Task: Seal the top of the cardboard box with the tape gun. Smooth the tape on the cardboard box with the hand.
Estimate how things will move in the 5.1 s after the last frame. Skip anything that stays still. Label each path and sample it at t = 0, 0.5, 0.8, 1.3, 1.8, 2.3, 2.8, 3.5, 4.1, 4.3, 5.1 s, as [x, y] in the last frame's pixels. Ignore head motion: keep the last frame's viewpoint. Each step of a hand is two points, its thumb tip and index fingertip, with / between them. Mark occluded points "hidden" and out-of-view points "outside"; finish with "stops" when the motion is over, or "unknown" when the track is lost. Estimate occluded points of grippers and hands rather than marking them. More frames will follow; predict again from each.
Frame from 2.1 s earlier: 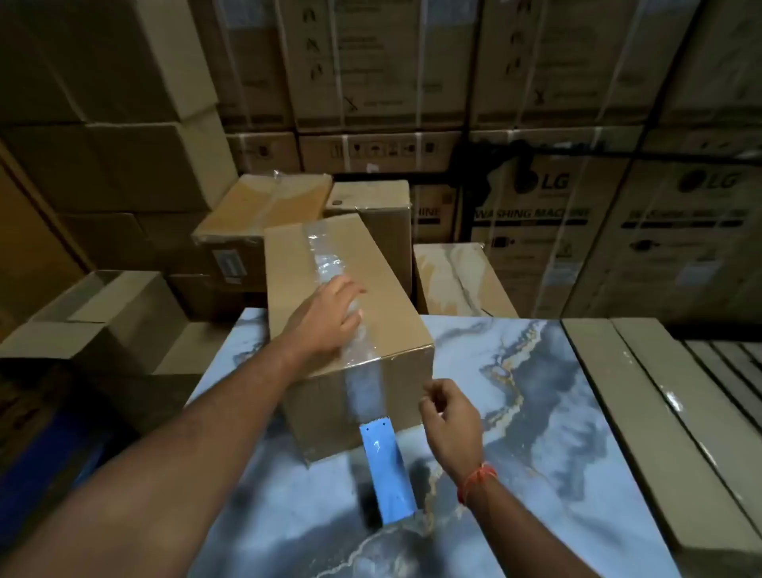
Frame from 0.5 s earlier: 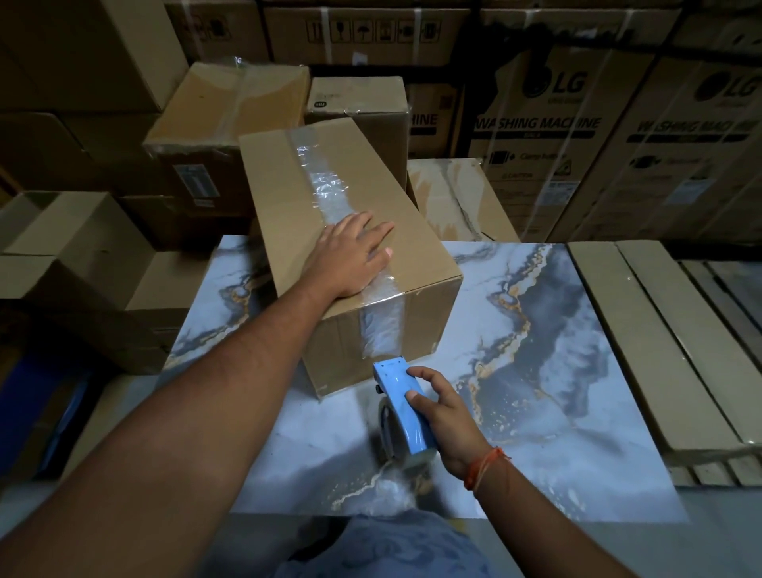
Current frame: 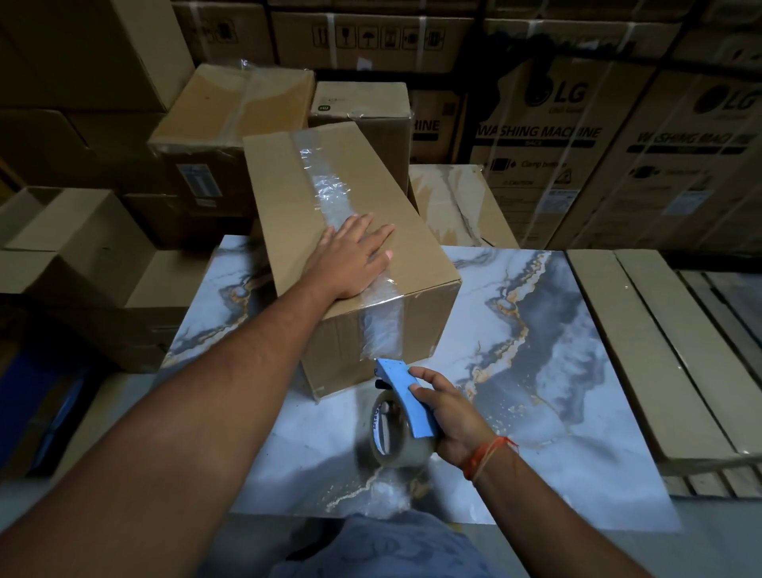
blue tape gun with tape roll: [402, 414] [403, 412] [400, 408] [440, 409] [503, 411] [498, 412] [496, 423] stops
left hand: [387, 250]/[389, 221] [388, 250]/[389, 221] [387, 250]/[389, 221] [388, 249]/[390, 221] [388, 249]/[389, 221] [387, 249]/[389, 222] [394, 261]/[396, 226] [384, 251]/[398, 219] [375, 282]/[400, 251] [369, 271]/[393, 240] [377, 286]/[374, 246]
right hand: [409, 388]/[404, 374] [408, 388]/[405, 373] [409, 382]/[402, 373] [444, 405]/[437, 393] [487, 444]/[476, 418] [476, 438]/[484, 419] [384, 359]/[424, 327] [363, 348]/[396, 349] [335, 315]/[388, 303] [343, 319]/[394, 311] [348, 353]/[391, 321]

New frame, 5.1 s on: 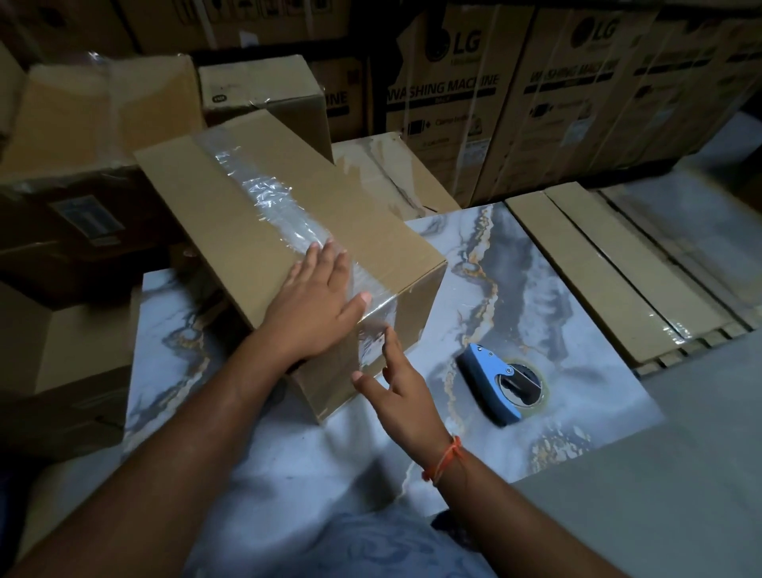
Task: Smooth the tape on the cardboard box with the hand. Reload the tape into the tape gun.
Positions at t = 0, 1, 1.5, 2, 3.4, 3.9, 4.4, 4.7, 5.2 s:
blue tape gun with tape roll: [502, 383] [503, 383] [501, 382] [510, 371] [490, 371] [495, 367] [501, 357] [506, 361] [486, 380]
left hand: [364, 291]/[343, 248] [515, 391]/[513, 365] [509, 389]/[510, 359] [525, 381]/[524, 358] [504, 403]/[521, 390] [522, 398]/[523, 388] [522, 391]/[529, 382] [529, 396]/[535, 386] [509, 414]/[510, 407]
right hand: [355, 372]/[385, 322] [538, 385]/[515, 378] [544, 388]/[513, 375] [554, 375]/[527, 358] [519, 327]/[521, 354] [519, 345]/[548, 362] [536, 331]/[536, 357] [541, 333]/[545, 351] [569, 315]/[561, 332]

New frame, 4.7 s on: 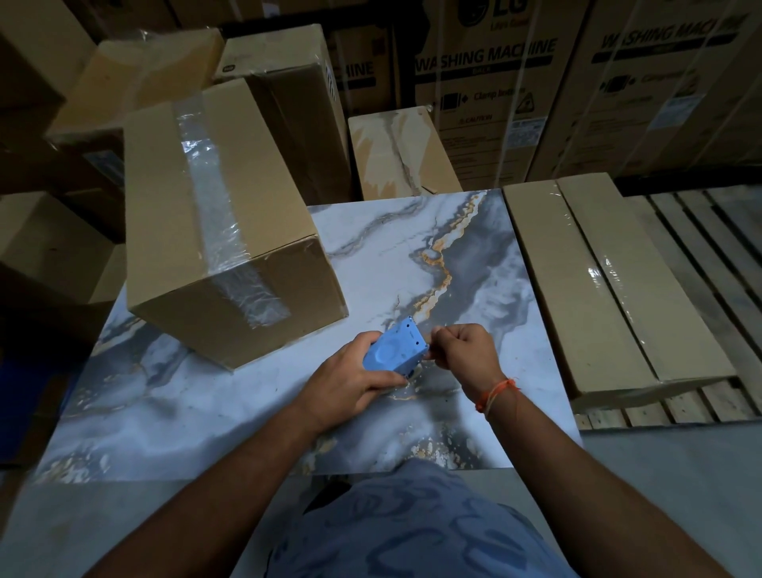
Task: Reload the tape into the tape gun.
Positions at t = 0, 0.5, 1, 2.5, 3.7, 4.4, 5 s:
blue tape gun with tape roll: [396, 350] [373, 365] [392, 360] [435, 360] [424, 365] stops
left hand: [393, 388]/[406, 380] [368, 400]/[380, 395] [382, 397]/[390, 391] [444, 378]/[458, 351] [456, 336]/[461, 336] [465, 328]/[466, 332] [463, 320]/[461, 323]
right hand: [438, 329]/[427, 347] [472, 315]/[457, 331] [498, 326]/[483, 339] [496, 328]/[495, 350] [465, 353]/[470, 343] [476, 348]/[470, 350] [481, 349]/[473, 350]

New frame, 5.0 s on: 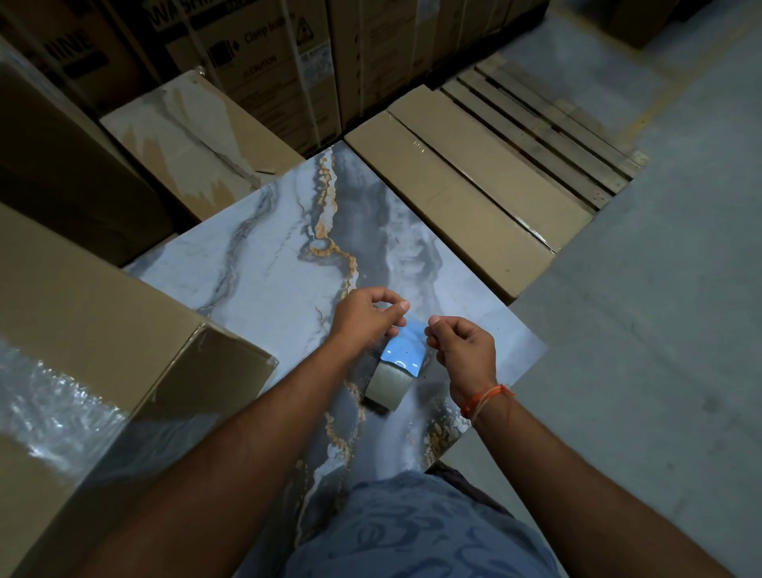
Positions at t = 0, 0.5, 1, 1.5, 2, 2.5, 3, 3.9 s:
blue tape gun with tape roll: [398, 364] [397, 364] [396, 365] [396, 364] [397, 364] [398, 364] [399, 365] [384, 356]
left hand: [405, 302]/[401, 304] [403, 311]/[398, 318] [401, 322]/[392, 329] [403, 334]/[392, 336] [402, 332]/[391, 337] [398, 337]/[407, 324] [411, 334]/[412, 336] [402, 378]/[410, 366]
right hand: [436, 319]/[429, 324] [432, 319]/[425, 336] [426, 331]/[423, 347] [424, 334]/[424, 349] [417, 340]/[421, 351] [424, 342]/[433, 340] [428, 346]/[429, 344] [446, 374]/[440, 371]

